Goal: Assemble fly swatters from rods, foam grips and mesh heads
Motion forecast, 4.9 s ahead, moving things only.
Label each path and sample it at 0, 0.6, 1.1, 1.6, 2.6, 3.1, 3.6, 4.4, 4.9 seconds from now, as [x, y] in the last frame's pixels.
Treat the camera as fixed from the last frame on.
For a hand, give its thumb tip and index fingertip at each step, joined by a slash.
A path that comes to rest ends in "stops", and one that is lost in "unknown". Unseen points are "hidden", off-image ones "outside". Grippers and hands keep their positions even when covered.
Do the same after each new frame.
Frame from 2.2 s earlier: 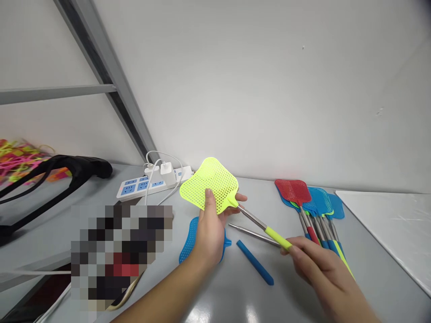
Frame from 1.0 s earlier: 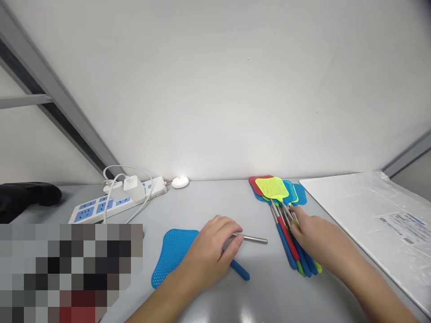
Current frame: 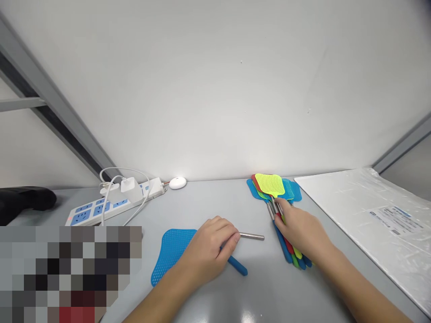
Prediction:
telescopic metal rod: [240, 234] [240, 234] [242, 235] [253, 207] [299, 251] [304, 240] [295, 238] [247, 216] [244, 223]
blue foam grip: [233, 261] [233, 261] [239, 270] [237, 227] [233, 232] [230, 231] [244, 245] [236, 239] [234, 243]
left hand: [238, 236]/[240, 245] [230, 233]/[231, 238] [244, 288]/[238, 273] [237, 233]/[241, 223] [240, 234]/[243, 240] [223, 229]/[229, 231] [242, 249]/[246, 251] [241, 239]/[245, 251] [243, 242]/[246, 237]
right hand: [279, 213]/[277, 206] [276, 210]/[278, 206] [254, 242]/[255, 240] [259, 232]/[263, 231] [265, 247]/[267, 241] [262, 229]/[262, 235] [251, 249]/[252, 241] [241, 195]/[234, 205] [230, 208]/[232, 231]

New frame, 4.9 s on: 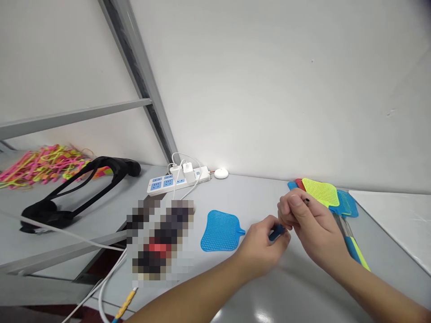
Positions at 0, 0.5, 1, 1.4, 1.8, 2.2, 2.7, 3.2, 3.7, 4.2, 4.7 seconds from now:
telescopic metal rod: [291, 218] [291, 211] [286, 210] [287, 212] [284, 211] [281, 213] [279, 212] [290, 208] [311, 195] [308, 199] [298, 200]
blue foam grip: [275, 234] [274, 232] [270, 229] [271, 230] [270, 229] [266, 228] [263, 229] [277, 227] [291, 218] [293, 223] [289, 230]
left hand: [290, 234]/[291, 230] [287, 232]/[290, 226] [284, 227]/[290, 234] [281, 228]/[287, 238] [280, 228]/[288, 236] [277, 229]/[284, 236] [278, 228]/[283, 235] [283, 235]/[284, 230] [285, 237]/[271, 242] [281, 249]/[271, 252] [285, 251]/[274, 256]
right hand: [291, 196]/[288, 218] [289, 192]/[289, 213] [284, 196]/[286, 215] [283, 199]/[285, 217] [280, 200]/[284, 218] [279, 204]/[282, 222] [277, 205]/[279, 221] [289, 191]/[289, 209] [321, 162]/[319, 179] [317, 165]/[314, 181] [302, 180]/[293, 189]

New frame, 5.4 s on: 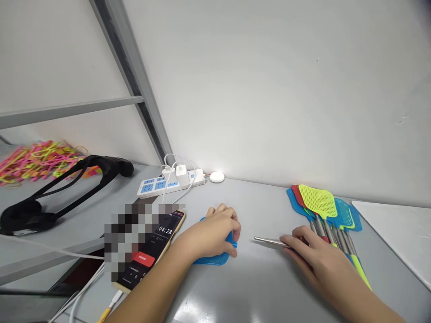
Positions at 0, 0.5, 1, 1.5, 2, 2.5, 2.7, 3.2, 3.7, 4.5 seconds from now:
telescopic metal rod: [283, 243] [293, 246] [293, 247] [294, 248] [294, 250] [292, 259] [291, 257] [300, 235] [302, 245] [295, 241]
blue foam grip: [306, 246] [319, 243] [320, 243] [321, 248] [321, 247] [326, 249] [328, 250] [333, 252] [328, 257] [320, 267]
blue mesh swatter head: [215, 247] [235, 267] [235, 273] [237, 276] [237, 281] [235, 282] [229, 257] [245, 221] [248, 222] [245, 207]
left hand: [238, 258]/[234, 245] [265, 265]/[257, 249] [265, 260]/[264, 257] [268, 260]/[266, 259] [270, 271]/[266, 262] [269, 287]/[267, 258] [271, 271]/[265, 246] [253, 208]/[246, 199] [259, 217]/[244, 200] [269, 221]/[282, 228]
right hand: [291, 249]/[281, 242] [309, 245]/[291, 241] [309, 244]/[291, 240] [310, 247]/[290, 241] [308, 245]/[291, 243] [306, 264]/[284, 255] [300, 261]/[282, 257] [314, 240]/[301, 233] [307, 252]/[294, 241] [301, 250]/[291, 239]

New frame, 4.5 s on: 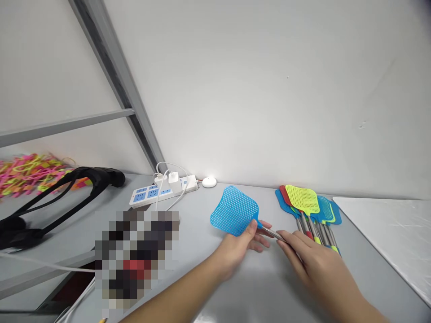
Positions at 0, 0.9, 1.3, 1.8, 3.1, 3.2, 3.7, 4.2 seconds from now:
telescopic metal rod: [281, 239] [268, 249] [269, 244] [280, 255] [248, 235] [243, 223] [235, 233] [211, 209]
blue foam grip: [302, 260] [289, 279] [290, 265] hidden [336, 259] [344, 251] [345, 253] [349, 235]
blue mesh swatter head: [235, 211] [238, 208] [228, 204] [245, 218] [155, 209] [141, 193] [114, 210] [84, 182]
left hand: [255, 222]/[268, 228] [259, 226]/[265, 237] [249, 217]/[255, 225] [268, 238]/[274, 242] [255, 228]/[243, 250] [237, 213]/[228, 233] [252, 227]/[243, 248] [225, 200]/[217, 223]
right hand: [285, 246]/[278, 237] [269, 247]/[272, 273] [269, 253]/[281, 270] [268, 251]/[273, 272] [283, 247]/[295, 259] [290, 238]/[302, 249] [288, 245]/[292, 248] [297, 227]/[307, 239]

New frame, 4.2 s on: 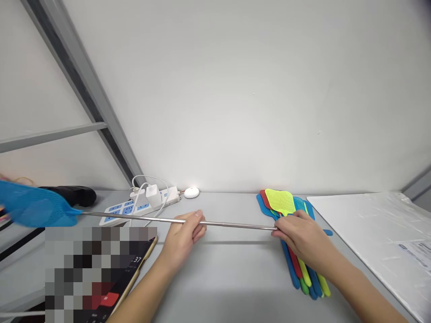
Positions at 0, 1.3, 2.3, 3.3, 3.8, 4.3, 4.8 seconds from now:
telescopic metal rod: [189, 222] [167, 216] [186, 221] [227, 223] [240, 231] [246, 225] [258, 259]
blue foam grip: [315, 231] [303, 220] [300, 228] [316, 226] [309, 232] [315, 229] [288, 242]
blue mesh swatter head: [35, 205] [16, 214] [22, 208] [107, 218] [146, 232] [156, 222] [203, 242]
left hand: [202, 211]/[194, 235] [195, 206]/[191, 230] [203, 211]/[203, 237] [134, 210]/[153, 215] [185, 215]/[199, 228] [168, 216]/[184, 213] [226, 242]/[250, 253]
right hand: [272, 230]/[283, 240] [284, 224]/[286, 227] [280, 235]/[289, 237] [294, 228]/[312, 236] [291, 226]/[302, 236] [299, 229]/[309, 234] [255, 259]/[265, 269]

